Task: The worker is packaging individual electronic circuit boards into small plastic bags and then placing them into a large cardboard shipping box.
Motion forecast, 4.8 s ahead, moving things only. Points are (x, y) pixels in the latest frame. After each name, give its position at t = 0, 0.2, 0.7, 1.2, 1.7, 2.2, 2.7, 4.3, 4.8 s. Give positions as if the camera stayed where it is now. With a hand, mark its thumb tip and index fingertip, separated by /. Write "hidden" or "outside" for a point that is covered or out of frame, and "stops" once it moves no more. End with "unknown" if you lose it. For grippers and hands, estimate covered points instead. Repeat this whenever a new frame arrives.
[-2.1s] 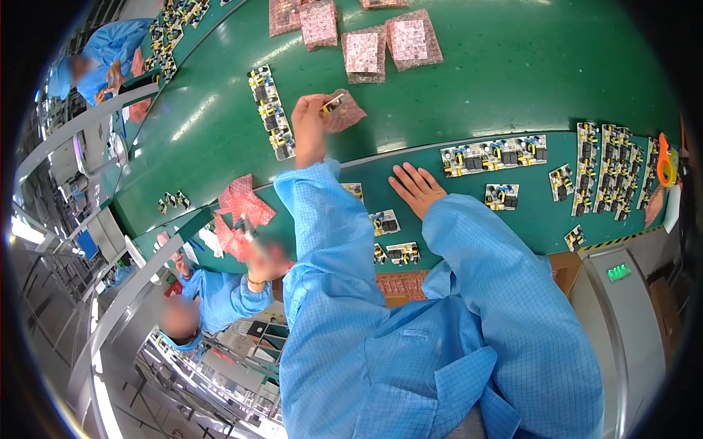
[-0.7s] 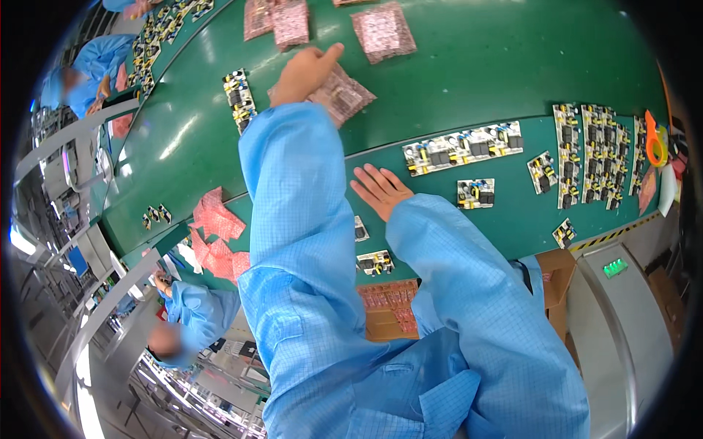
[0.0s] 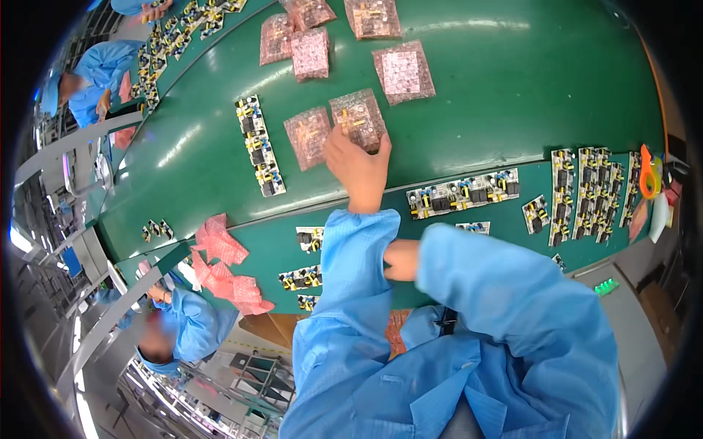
circuit board in pink bubble bag: (358, 120) (355, 115) (364, 125) (362, 100) stops
circuit board in pink bubble bag: (403, 72) (403, 72) (403, 72) (405, 73) (427, 91) (429, 95) (433, 80) stops
circuit board in pink bubble bag: (371, 16) (371, 16) (371, 16) (371, 16) (371, 16) (371, 16) (371, 16) outside (495, 81)
circuit board in pink bubble bag: (309, 10) (309, 10) (309, 10) (309, 10) (309, 10) (309, 10) (309, 10) (291, 23) (272, 31)
left hand: (382, 136)/(339, 123) (376, 130)/(329, 118) (388, 137)/(338, 127) (390, 130)/(349, 112) (423, 141)/(397, 111) (427, 114)/(412, 96) (391, 102)/(372, 79) (302, 18)/(263, 29) (284, 27)/(264, 36)
right hand: (384, 259)/(374, 247) (404, 180)/(397, 165) (391, 135)/(382, 110) (414, 80)/(421, 62) (475, 94)/(463, 77) (446, 113)/(445, 88) (434, 55)/(442, 36) outside (504, 91)/(508, 77)

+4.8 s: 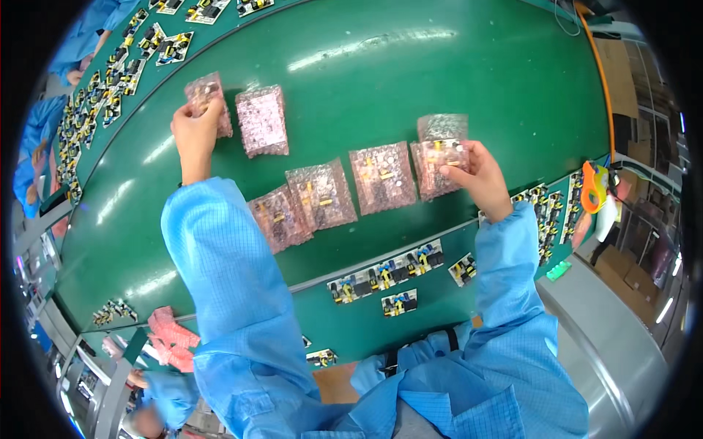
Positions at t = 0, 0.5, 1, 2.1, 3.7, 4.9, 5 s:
circuit board in pink bubble bag: (279, 218) (279, 218) (299, 214) (375, 297) outside outside outside
circuit board in pink bubble bag: (322, 195) (322, 195) (322, 195) (414, 267) outside outside outside
circuit board in pink bubble bag: (383, 177) (383, 177) (380, 177) (421, 290) (426, 436) (453, 438) outside
circuit board in pink bubble bag: (442, 156) (442, 160) (413, 175) (417, 306) (437, 413) (460, 426) (448, 433)
circuit board in pink bubble bag: (204, 97) (212, 147) (284, 204) (373, 316) (395, 438) outside outside
circuit board in pink bubble bag: (218, 119) (232, 163) (235, 148) (235, 148) hidden hidden hidden
left hand: (218, 99)/(197, 106) (229, 147)/(202, 158) (301, 209)/(265, 210) (392, 328)/(364, 279) (404, 422)/(403, 426) outside outside
right hand: (450, 166)/(453, 145) (442, 179)/(455, 152) (415, 195)/(422, 154) (424, 323)/(424, 255) outside/(426, 428) (452, 438)/(449, 432) outside/(442, 438)

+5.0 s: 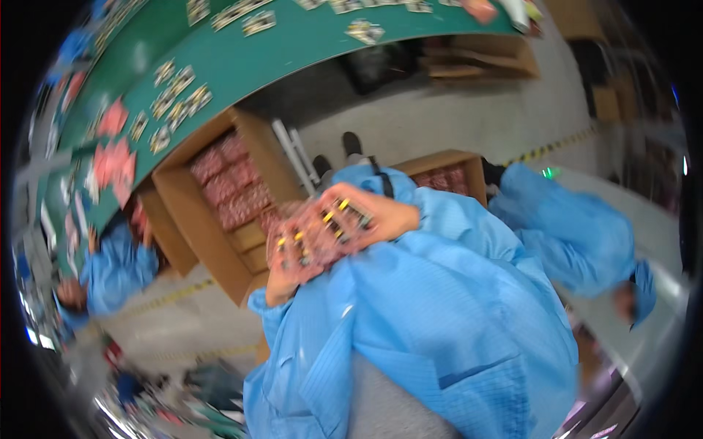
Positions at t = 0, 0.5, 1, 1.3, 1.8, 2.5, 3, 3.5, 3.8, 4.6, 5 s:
circuit board in pink bubble bag: (303, 244) (330, 224) (306, 204) (311, 186) (354, 192) (276, 234) (254, 241) (256, 227) (250, 237) hidden hidden
circuit board in pink bubble bag: (319, 235) (322, 214) (291, 186) (298, 168) (346, 173) (293, 229) (264, 237) (266, 223) (261, 232) hidden hidden
circuit board in pink bubble bag: (335, 224) (349, 222) (318, 192) (324, 178) (370, 191) (294, 224) (265, 234) (267, 222) (261, 229) hidden hidden
circuit board in pink bubble bag: (351, 214) (365, 225) (332, 189) (337, 176) (381, 192) (300, 215) (271, 230) (271, 219) (267, 226) hidden hidden
circuit board in pink bubble bag: (286, 249) (318, 224) (294, 208) (301, 188) (345, 189) (267, 237) (247, 244) (250, 228) (245, 240) hidden hidden
left hand: (321, 252)/(314, 221) (306, 241)/(312, 227) (279, 225)/(278, 198) (289, 204)/(295, 182) (349, 225)/(361, 206) (279, 238)/(269, 227) (250, 240)/(243, 239) (253, 226)/(243, 225) (266, 224)/(245, 228) (306, 208)/(299, 209) outside
right hand: (353, 251)/(325, 199) (365, 273)/(376, 215) (350, 252)/(356, 194) (339, 241)/(359, 189) (351, 233)/(378, 186) (292, 236)/(293, 213) (264, 237)/(269, 226) (275, 222)/(273, 217) (282, 242)/(278, 243) (448, 118)/(450, 125) (496, 139)/(495, 146)

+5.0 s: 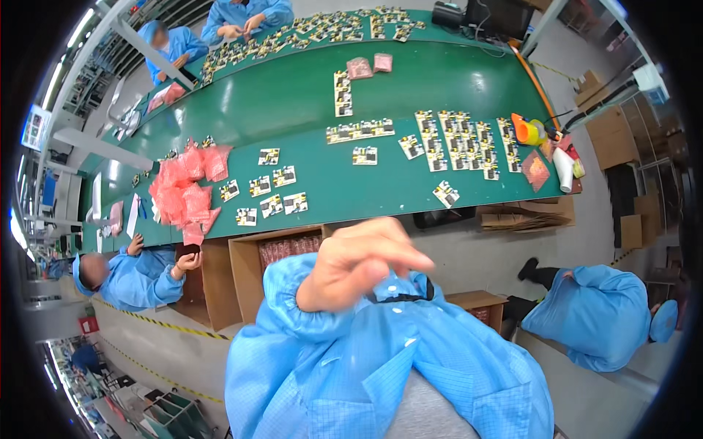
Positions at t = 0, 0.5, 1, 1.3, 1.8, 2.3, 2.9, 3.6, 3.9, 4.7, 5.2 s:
circuit board in pink bubble bag: (359, 68) (359, 68) (359, 68) (359, 68) (359, 68) (377, 74) (345, 175) (329, 165) (322, 157) (321, 166) (321, 166)
circuit board in pink bubble bag: (382, 63) (382, 63) (382, 63) (398, 55) (374, 52) (373, 60) (344, 163) (328, 160) (321, 154) (321, 165) (321, 165)
small circuit board: (365, 156) (365, 156) (365, 156) (365, 156) (365, 156) (365, 156) (365, 156) (365, 156) (368, 158) (373, 178) (375, 173)
left hand: (385, 278)/(415, 265) (262, 157)/(306, 114) (333, 42)/(347, 40) (358, 85)/(359, 92) (368, 100)/(367, 106) (347, 108)/(348, 113) (347, 178)/(333, 173) (337, 175)/(318, 165) (332, 165)/(307, 159) (236, 170)/(222, 160) (223, 173)/(215, 164)
right hand: (517, 302)/(515, 306) (468, 213)/(466, 212) (409, 88)/(410, 87) (386, 75)/(407, 73) (377, 64)/(376, 67) (375, 73)/(371, 73) (345, 189)/(352, 162) (351, 174)/(356, 152) (372, 173)/(376, 145) (381, 181)/(386, 168) (379, 173)/(387, 167)

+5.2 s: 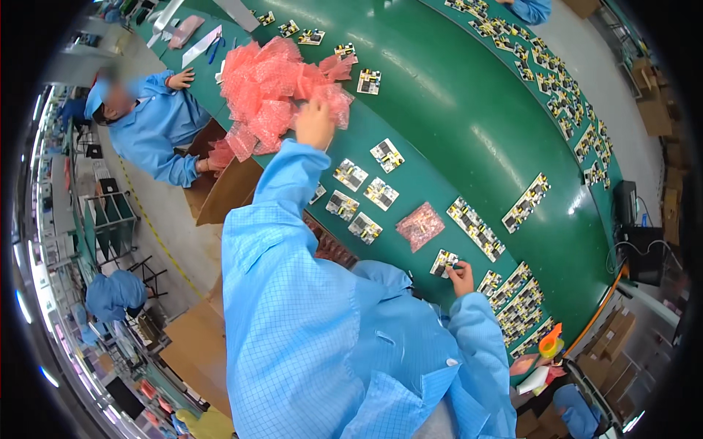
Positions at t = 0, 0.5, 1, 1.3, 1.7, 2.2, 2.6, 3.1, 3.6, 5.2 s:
small circuit board: (445, 263) (438, 263) (433, 284) (433, 281) (436, 289) (441, 297) (438, 286) (433, 288) (440, 288) (451, 292)
pink bubble bag: (327, 106) (317, 115) (340, 138) (426, 242) (406, 267) (416, 268) (414, 270) (420, 278) (435, 285) (440, 285)
left hand: (326, 122)/(326, 103) (312, 136)/(310, 116) (350, 152)/(347, 151) (410, 240)/(412, 238) (411, 267)/(406, 262) (416, 274)/(419, 268) (417, 275)/(419, 271) (422, 278)/(424, 275) (426, 284)/(430, 283) (440, 289)/(448, 281)
right hand: (447, 268)/(457, 264) (430, 263)/(453, 259) (435, 278)/(441, 278) (443, 279)/(440, 280) (443, 295)/(442, 290) (443, 305)/(445, 299) (440, 296)/(444, 290) (433, 296)/(438, 289) (435, 295)/(439, 290) (447, 296)/(448, 286)

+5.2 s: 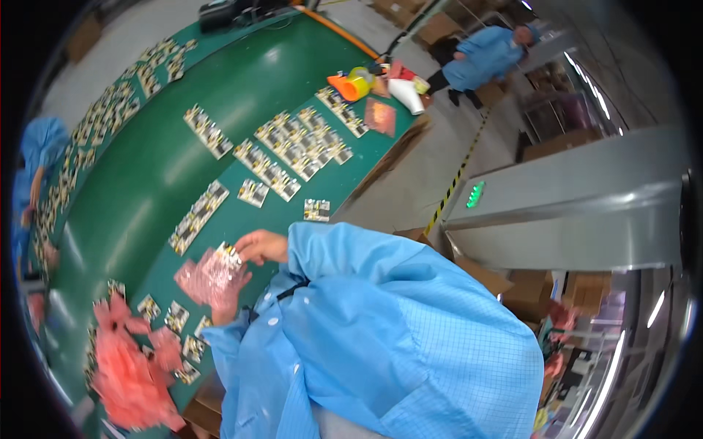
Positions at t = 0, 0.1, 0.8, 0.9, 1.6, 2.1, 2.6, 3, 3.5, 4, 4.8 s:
small circuit board: (226, 260) (229, 257) (242, 249) (237, 261) (221, 253) (221, 251) hidden hidden hidden hidden hidden
pink bubble bag: (219, 274) (220, 275) (233, 258) (230, 267) (226, 259) (221, 251) hidden hidden hidden hidden hidden
left hand: (232, 267)/(231, 253) (233, 271)/(232, 257) (234, 249)/(240, 241) (233, 253)/(238, 240) (225, 260)/(246, 254) (317, 244)/(317, 251) (453, 201)/(457, 201) (494, 167)/(498, 159) (512, 149)/(511, 149) (544, 113)/(546, 109) (539, 95)/(537, 94)
right hand: (244, 255)/(238, 251) (244, 257)/(237, 253) (259, 249)/(249, 246) (257, 252)/(247, 251) (224, 243)/(218, 238) (318, 229)/(318, 229) (453, 191)/(450, 193) (500, 150)/(498, 151) (527, 132)/(526, 136) (546, 107)/(543, 106) (524, 89)/(518, 88)

